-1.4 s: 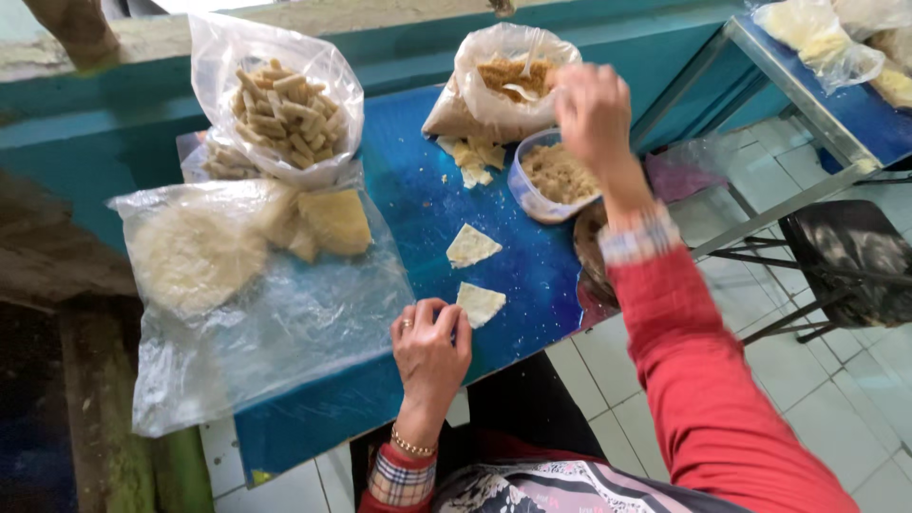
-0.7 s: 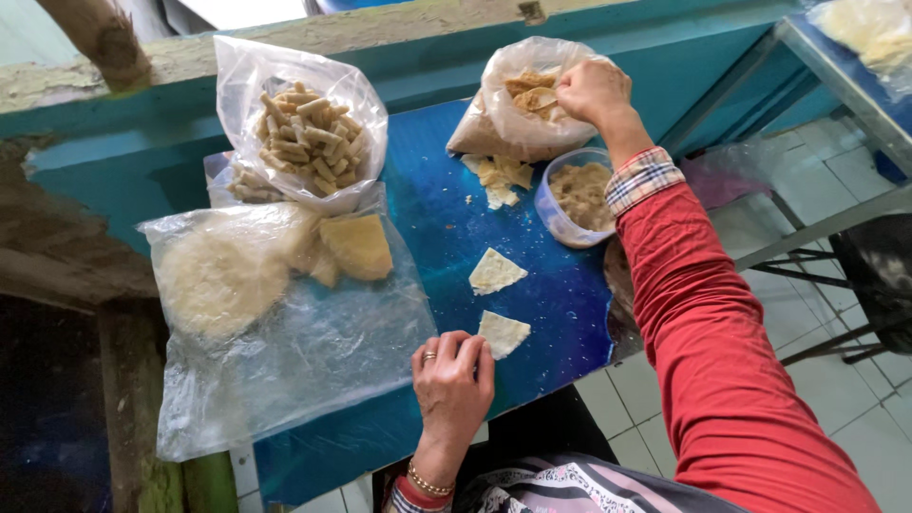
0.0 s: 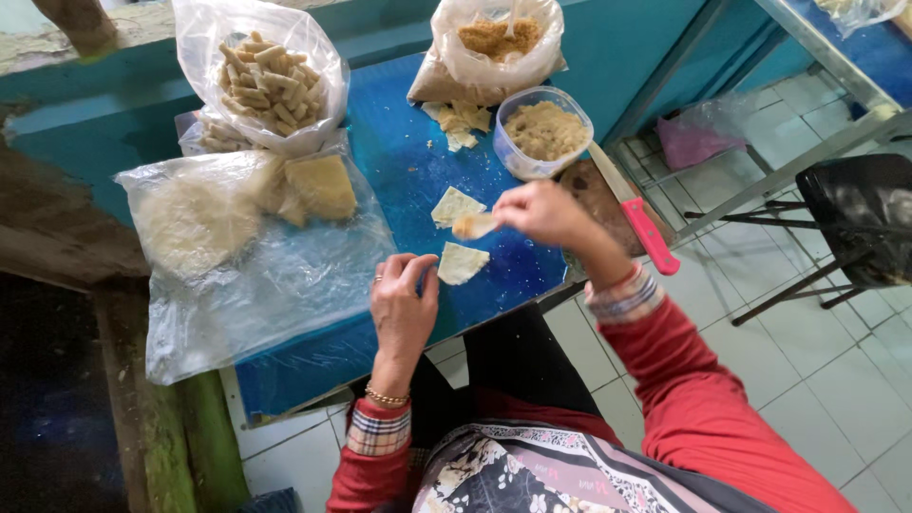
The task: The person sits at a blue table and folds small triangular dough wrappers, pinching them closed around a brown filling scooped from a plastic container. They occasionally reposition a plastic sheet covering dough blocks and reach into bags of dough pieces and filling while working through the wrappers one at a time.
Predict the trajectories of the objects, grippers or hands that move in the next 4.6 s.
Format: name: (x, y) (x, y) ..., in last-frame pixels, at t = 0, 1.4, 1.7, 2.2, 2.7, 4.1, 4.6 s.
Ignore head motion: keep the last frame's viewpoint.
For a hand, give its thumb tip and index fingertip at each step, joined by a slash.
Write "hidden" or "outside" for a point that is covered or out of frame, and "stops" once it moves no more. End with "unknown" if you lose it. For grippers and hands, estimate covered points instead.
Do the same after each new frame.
small plastic spoon: (479, 224) (483, 228) (526, 63) (517, 51) (507, 40) stops
left hand: (433, 270)/(434, 259) (438, 281)/(437, 270) (452, 282)/(437, 272) (453, 284)/(438, 276) (450, 272)/(436, 275) (446, 268)/(449, 265) (454, 267)/(448, 270)
right hand: (502, 215)/(498, 218) (504, 223)/(503, 219) (554, 66)/(550, 68) (491, 32)/(483, 18) (478, 260)/(484, 254) (457, 273)/(461, 268) (466, 283)/(468, 272)

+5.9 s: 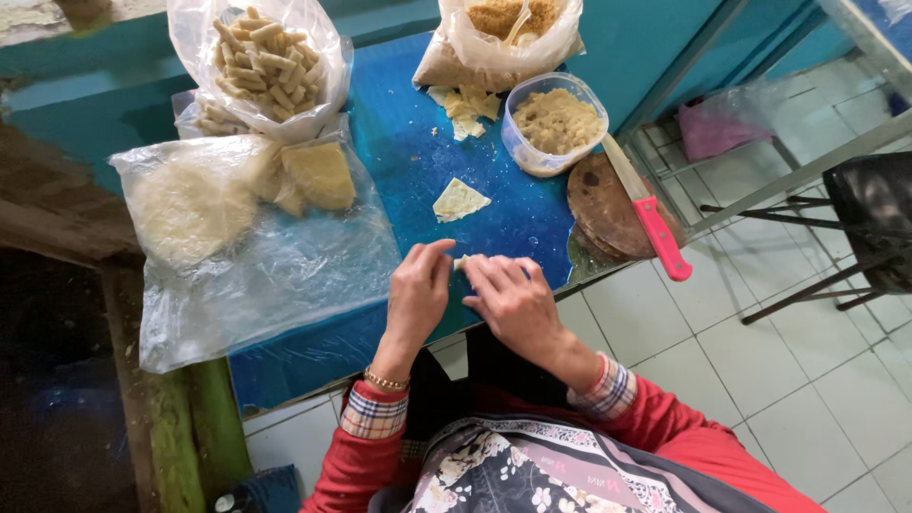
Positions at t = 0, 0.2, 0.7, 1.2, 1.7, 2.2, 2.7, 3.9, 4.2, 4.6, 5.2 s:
small plastic spoon: (519, 21) (519, 21) (519, 21) (519, 21) (510, 34) (532, 16) (505, 30) (473, 187) (474, 188) (468, 190) (522, 20)
triangular dough wrapper: (459, 264) (459, 253) (296, 24) hidden hidden hidden hidden hidden hidden hidden hidden
left hand: (447, 258)/(451, 245) (432, 256)/(438, 241) (433, 260)/(437, 245) (455, 268)/(458, 256) (452, 274)/(454, 264) (477, 269)/(478, 261) (467, 250)/(469, 226) (448, 216)/(462, 196) (447, 215)/(463, 195) (445, 219)/(456, 203) (445, 219)/(457, 202)
right hand: (470, 301)/(467, 262) (467, 270)/(461, 248) (311, 29)/outside (558, 2)/outside (501, 21)/(504, 21) outside (508, 4)/(504, 6) (497, 182)/(488, 174) (500, 189)/(483, 180) (498, 190)/(480, 180) outside

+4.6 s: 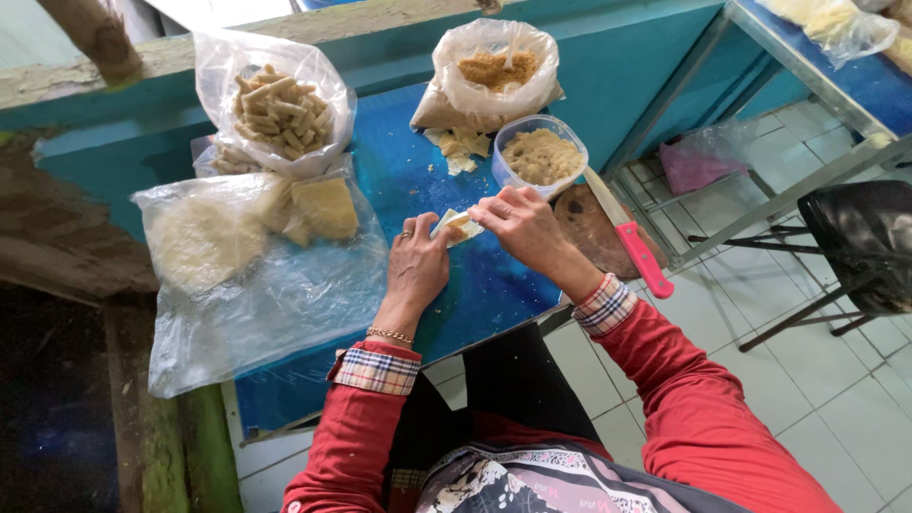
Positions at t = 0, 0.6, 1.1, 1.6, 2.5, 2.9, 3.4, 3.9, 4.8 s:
small plastic spoon: (462, 219) (506, 73) stops
triangular dough wrapper: (459, 228) (460, 228) (457, 230) (454, 228) (454, 230) (458, 241) (462, 250) (464, 252) (459, 230)
left hand: (441, 248)/(451, 234) (441, 249)/(452, 233) (436, 239)/(429, 238) (439, 230)/(432, 228) (445, 235)/(444, 235) (453, 246)/(446, 242) (457, 261)/(456, 262) (458, 256)/(452, 252) (422, 233)/(430, 218)
right hand: (489, 220)/(472, 211) (516, 56)/(513, 48) (481, 213)/(483, 214) (466, 226)/(472, 219) (459, 243)/(459, 241) (464, 252)/(466, 250) (468, 261)/(472, 256) (467, 258)/(467, 256) (466, 235)/(460, 224)

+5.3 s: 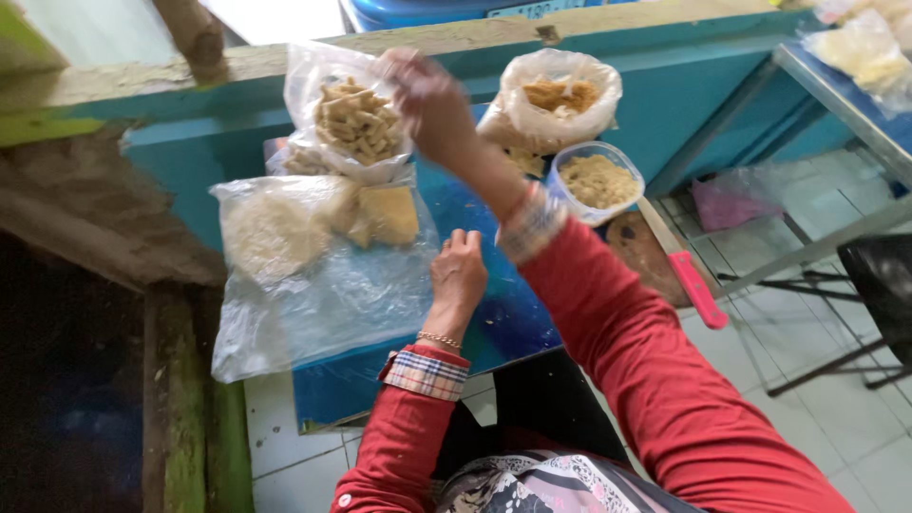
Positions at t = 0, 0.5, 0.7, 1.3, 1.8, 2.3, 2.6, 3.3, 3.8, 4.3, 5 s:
large clear plastic bag of dough sheets: (322, 268) (322, 268) (322, 268) (322, 268) (324, 276) (327, 277) (331, 290) (346, 324) (340, 315) (360, 319) (345, 326)
left hand: (470, 251)/(473, 245) (395, 330)/(379, 302) (343, 343)/(323, 317) (233, 332)/(169, 339) (194, 347)/(191, 347) (193, 349)/(205, 336) (200, 388)/(204, 370) (223, 460)/(210, 447) (386, 426)/(369, 402) (374, 350)/(371, 347) (428, 334)/(420, 304)
right hand: (399, 89)/(385, 66) (611, 313)/(611, 290) (547, 332)/(543, 314) (689, 369)/(692, 349) (589, 374)/(586, 350) (433, 305)/(439, 265) (450, 301)/(442, 297) (476, 394)/(475, 358) (472, 378)/(469, 359) (475, 336)/(479, 338) (446, 321)/(448, 319)

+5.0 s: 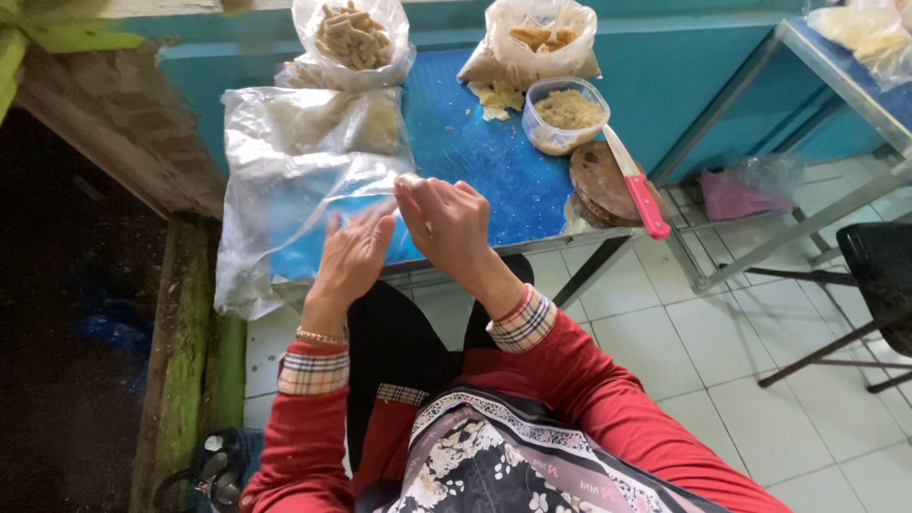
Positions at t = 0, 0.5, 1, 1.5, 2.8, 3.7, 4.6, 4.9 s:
large clear plastic bag of dough sheets: (314, 185) (319, 203) (309, 216) (307, 216) (298, 221) (305, 232) (311, 219) (311, 219)
stack of yellow cut dough wrappers: (375, 125) (375, 125) (378, 129) (382, 130) (364, 225) (312, 381) (453, 174) (438, 122)
left hand: (391, 218)/(390, 199) (358, 147)/(343, 137) (376, 101)/(358, 90) (395, 95)/(375, 79) (358, 213)/(337, 204) (314, 386)/(279, 358) (438, 288)/(411, 248) (317, 398)/(291, 390)
right hand: (400, 188)/(401, 184) (405, 320)/(411, 313) (431, 339)/(432, 331) (452, 331)/(451, 323) (470, 315)/(469, 308) (430, 310)/(426, 281) (464, 172)/(467, 135) (429, 98)/(443, 83)

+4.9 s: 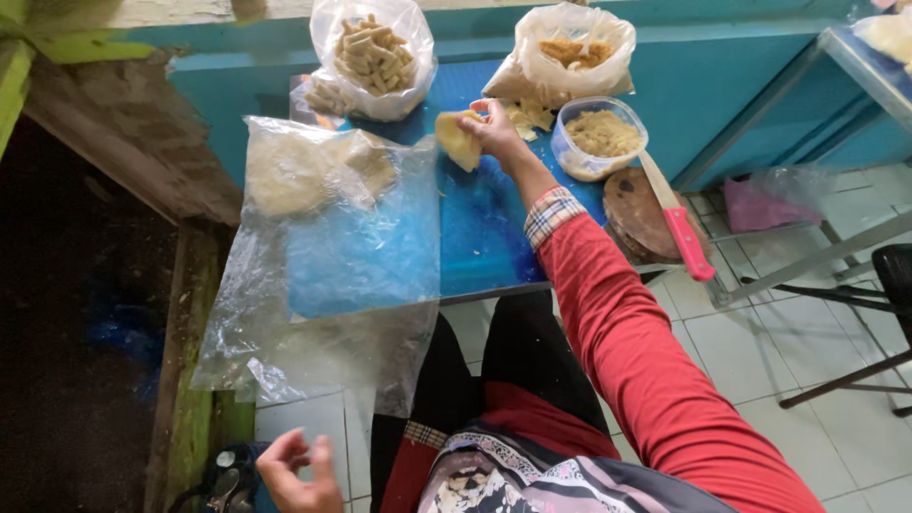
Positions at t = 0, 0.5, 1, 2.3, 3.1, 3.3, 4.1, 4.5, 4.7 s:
large clear plastic bag of dough sheets: (331, 256) (331, 256) (346, 207) (349, 258) (341, 257) (354, 250) (357, 247) (360, 231) (360, 216)
left hand: (332, 431)/(306, 422) (344, 378)/(349, 352) (356, 160)/(364, 148) (388, 196)/(370, 161) (211, 260)/(233, 266) (271, 234)/(280, 234) (243, 290)/(250, 265) (240, 275)/(240, 264) (242, 243)/(246, 238)
right hand: (449, 113)/(464, 96) (384, 385)/(376, 321) (441, 183)/(426, 173) (450, 311)/(454, 288) (431, 243)/(453, 182) (453, 240)/(456, 191) (450, 266)/(438, 229) (467, 227)/(458, 213) (472, 201)/(460, 188)

